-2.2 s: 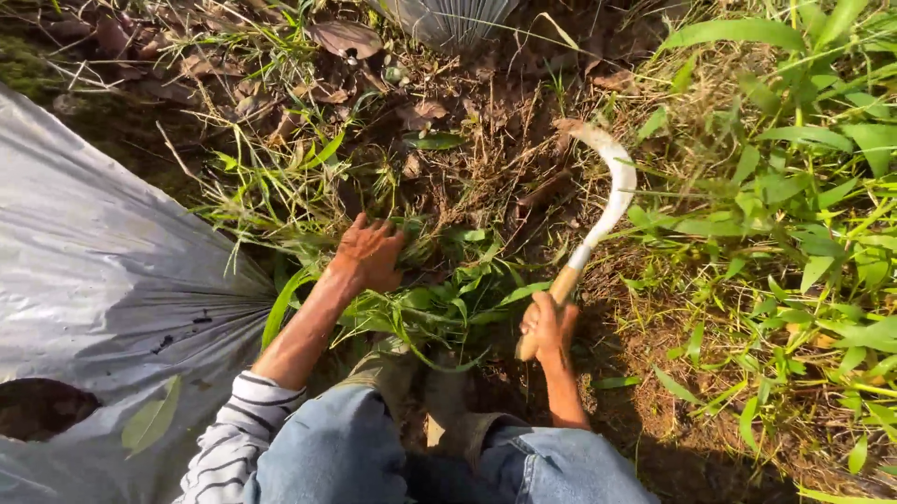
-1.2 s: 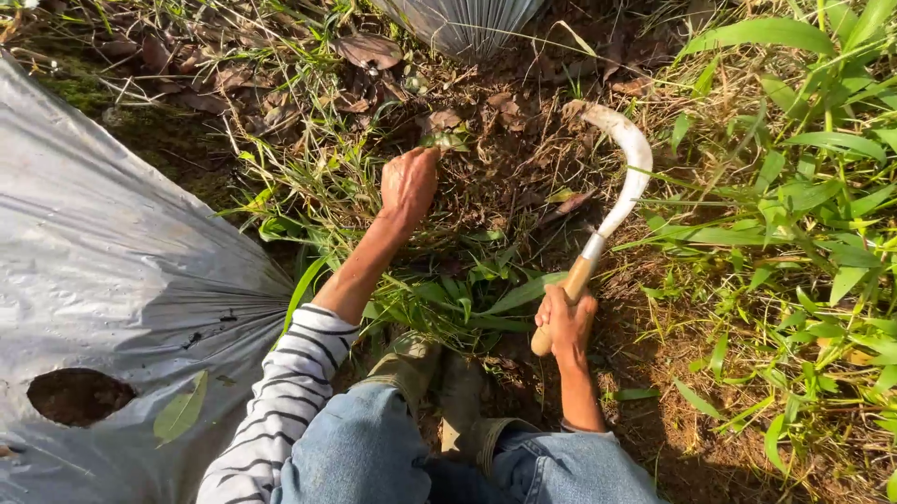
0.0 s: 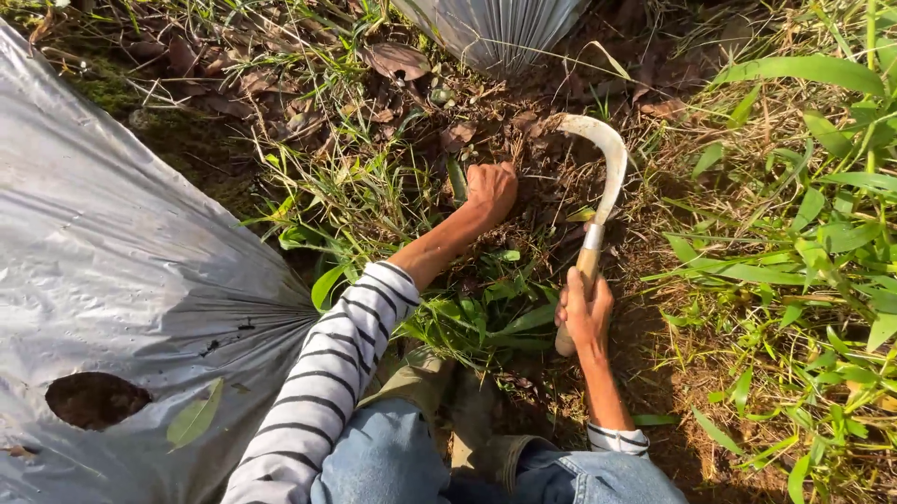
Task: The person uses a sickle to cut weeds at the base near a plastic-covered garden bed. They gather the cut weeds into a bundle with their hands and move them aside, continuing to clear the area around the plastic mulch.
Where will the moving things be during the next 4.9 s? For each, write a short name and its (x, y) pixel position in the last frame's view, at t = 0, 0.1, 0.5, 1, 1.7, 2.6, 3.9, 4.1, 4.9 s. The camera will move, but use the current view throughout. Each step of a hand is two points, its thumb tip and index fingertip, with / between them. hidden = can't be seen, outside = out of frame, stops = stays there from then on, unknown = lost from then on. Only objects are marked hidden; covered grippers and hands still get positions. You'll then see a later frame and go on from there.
sickle with wooden handle: (596, 231) (622, 215) (597, 226) (561, 224) (613, 281) (603, 274) (539, 339) (543, 343) (654, 310)
bundle of cut green weeds: (421, 273) (421, 273) (413, 267) (404, 283) (416, 284) (396, 301) (447, 301) (443, 290) (444, 279)
left hand: (503, 183)/(494, 181) (497, 179)/(492, 180) (460, 215)/(451, 218) (440, 261)/(439, 248) (446, 234)/(457, 220) (418, 358)/(435, 276) (462, 310)/(506, 285) (464, 293)/(489, 272) (479, 281)/(484, 269)
right hand: (572, 268)/(569, 283) (594, 255)/(577, 265) (573, 259)/(554, 283) (541, 252)/(529, 274) (583, 312)/(572, 331) (572, 306)/(562, 336) (541, 414)/(543, 412) (542, 393)/(544, 385) (593, 339)/(593, 338)

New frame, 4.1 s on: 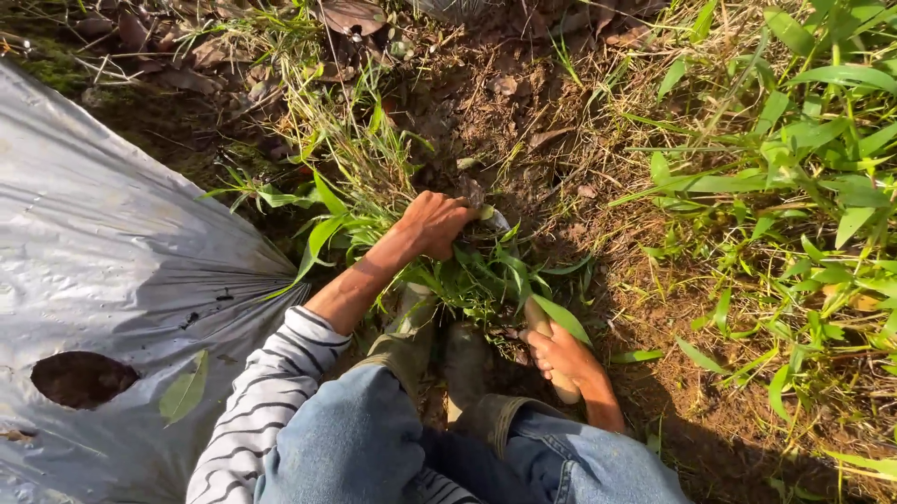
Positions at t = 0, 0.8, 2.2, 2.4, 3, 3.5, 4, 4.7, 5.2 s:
sickle with wooden handle: (521, 287) (629, 243) (578, 264) (527, 274) (525, 276) (482, 214) (410, 185) (384, 209) (406, 212)
bundle of cut green weeds: (413, 241) (415, 232) (412, 241) (408, 240) (372, 272) (391, 302) (367, 306) (372, 318) (372, 318)
left hand: (438, 245)/(462, 222) (452, 231)/(456, 220) (444, 253)/(468, 215) (441, 249)/(477, 195) (415, 276)/(428, 237) (380, 309)/(369, 278) (370, 291)/(330, 240) (333, 283)/(339, 284) (267, 233)/(263, 214)
right hand: (523, 335)/(527, 330) (571, 279)/(572, 278) (548, 309)/(551, 309) (529, 327)/(529, 324) (557, 339)/(563, 337) (506, 276)/(515, 267) (424, 235)/(443, 227) (392, 255)/(414, 263) (415, 259)/(435, 269)

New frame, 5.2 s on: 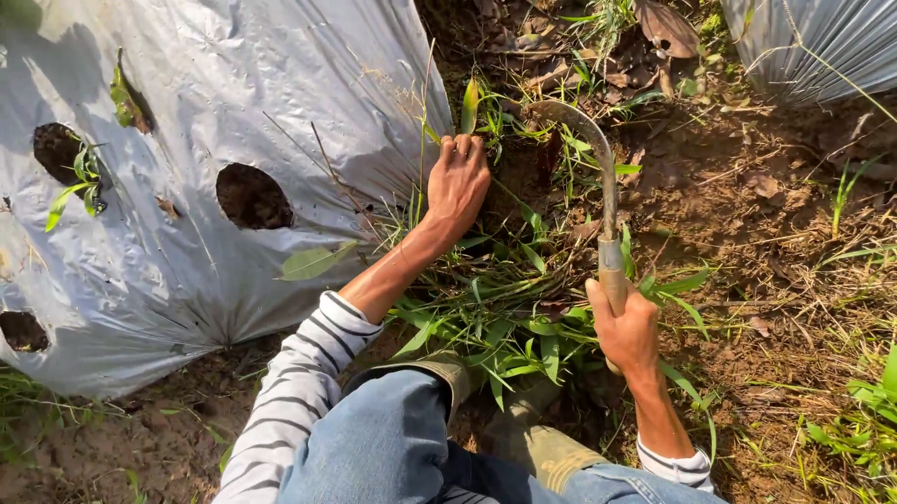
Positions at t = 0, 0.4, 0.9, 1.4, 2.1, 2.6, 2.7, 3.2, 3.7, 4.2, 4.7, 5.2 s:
sickle with wooden handle: (610, 241) (623, 244) (585, 270) (626, 279) (647, 248) (638, 239) (639, 243) (685, 271) (708, 311) (737, 246) (791, 265) (798, 264)
bundle of cut green weeds: (512, 308) (512, 308) (516, 320) (518, 310) (553, 290) stops
left hand: (466, 174)/(474, 157) (500, 232)/(500, 244) (546, 294)/(542, 296) (515, 248)/(519, 223) (490, 127)/(490, 122) (512, 200)/(518, 200) (530, 228)/(536, 227) (533, 231)/(566, 215) (543, 235)/(532, 236) (552, 227)/(563, 201) (559, 191)/(598, 190) (552, 185)/(589, 184)
right hand: (591, 288)/(596, 307) (600, 292)/(603, 309) (581, 311)/(597, 322) (618, 328)/(623, 342) (616, 295)/(618, 315) (607, 285)/(611, 306) (607, 288)/(611, 304) (672, 295)/(648, 315) (684, 352)/(667, 358) (697, 279)/(684, 296) (722, 279)/(712, 295) (721, 282)/(722, 282)

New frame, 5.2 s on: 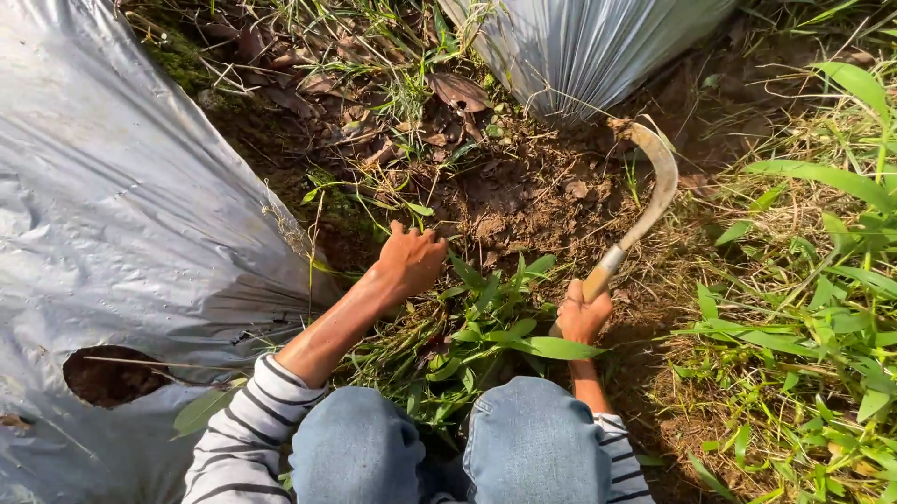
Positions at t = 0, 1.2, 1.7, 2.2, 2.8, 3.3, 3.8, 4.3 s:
sickle with wooden handle: (619, 251) (563, 244) (584, 256) (562, 229) (576, 223) (544, 233) (554, 244) (527, 205)
left hand: (409, 257)/(441, 244) (519, 160)/(513, 149) (490, 146)/(489, 150) (490, 141)/(491, 132) (490, 156)/(490, 150) (484, 174)/(475, 176) (419, 259)/(417, 264) (416, 262)/(416, 263)
right hand: (575, 282)/(576, 282) (551, 291)/(554, 285) (557, 296)/(571, 292) (547, 268)/(551, 271) (543, 261)/(541, 264) (530, 280)/(528, 286) (530, 291)/(529, 303) (505, 256)/(505, 261)

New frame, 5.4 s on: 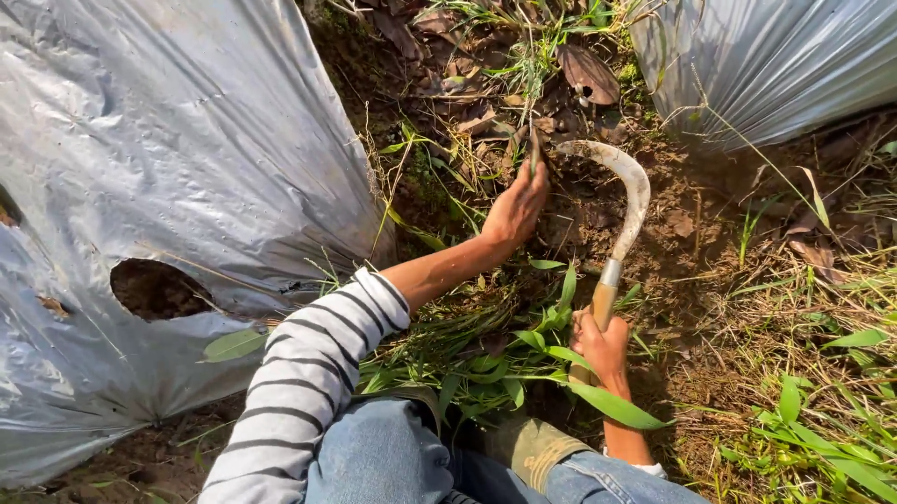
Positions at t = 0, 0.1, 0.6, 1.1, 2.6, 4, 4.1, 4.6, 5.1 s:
sickle with wooden handle: (614, 266) (615, 264) (623, 270) (659, 245) (657, 237) (600, 276) (621, 262) (642, 320) (599, 288)
left hand: (522, 213)/(539, 187) (504, 195)/(514, 164) (504, 212)/(482, 204) (483, 230)/(472, 229) (476, 241)/(473, 248) (475, 235)/(468, 218) (480, 240)/(476, 225) (495, 235)/(501, 249) (496, 227)/(525, 185)
right hand: (579, 316)/(571, 320) (585, 304)/(580, 312) (615, 303)/(596, 324) (636, 274)/(605, 293) (634, 269)/(607, 296) (598, 312)/(601, 341) (613, 294)/(602, 323) (657, 364)/(656, 380) (603, 331)/(602, 342)

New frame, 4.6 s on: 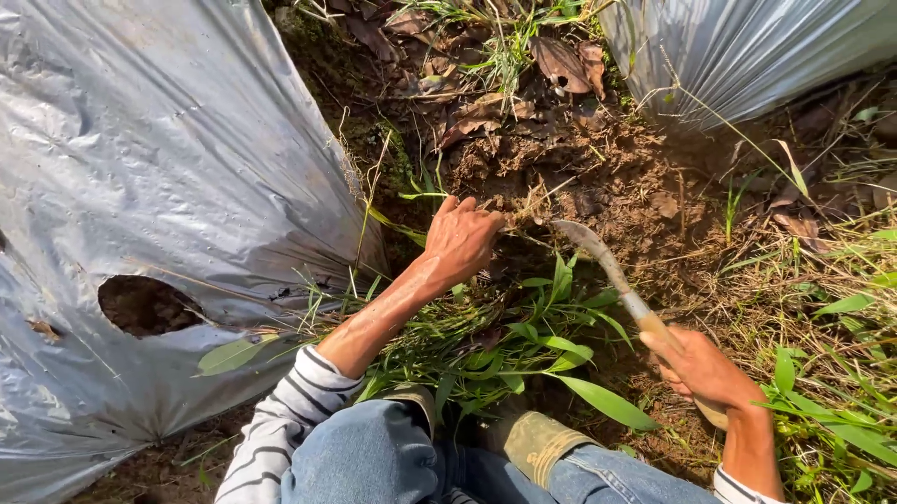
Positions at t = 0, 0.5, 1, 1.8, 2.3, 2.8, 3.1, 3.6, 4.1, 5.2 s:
sickle with wooden handle: (632, 301) (586, 271) (591, 270) (589, 218) (608, 144) (593, 108) (589, 112) (599, 106) (573, 112) (610, 120)
tuft of thin grass: (507, 59) (507, 59) (507, 59) (512, 32) (514, 49) (505, 46) (504, 48) (506, 48) (507, 55) (508, 55)
left hand: (478, 226)/(486, 240) (480, 219)/(505, 176) (496, 222)/(486, 235) (515, 96)/(530, 62) (490, 98)/(489, 90) (476, 93)/(484, 106) (476, 97)/(481, 108) (474, 100)/(484, 113) (479, 106)/(488, 119) (498, 34)/outside
right hand: (649, 343)/(650, 359) (593, 314)/(593, 326) (606, 327)/(606, 329) (577, 270)/(586, 281) (591, 182)/(581, 198) (583, 144)/(575, 172) (577, 144)/(571, 176) (582, 143)/(569, 170) (562, 152)/(562, 186) (581, 170)/(579, 186)

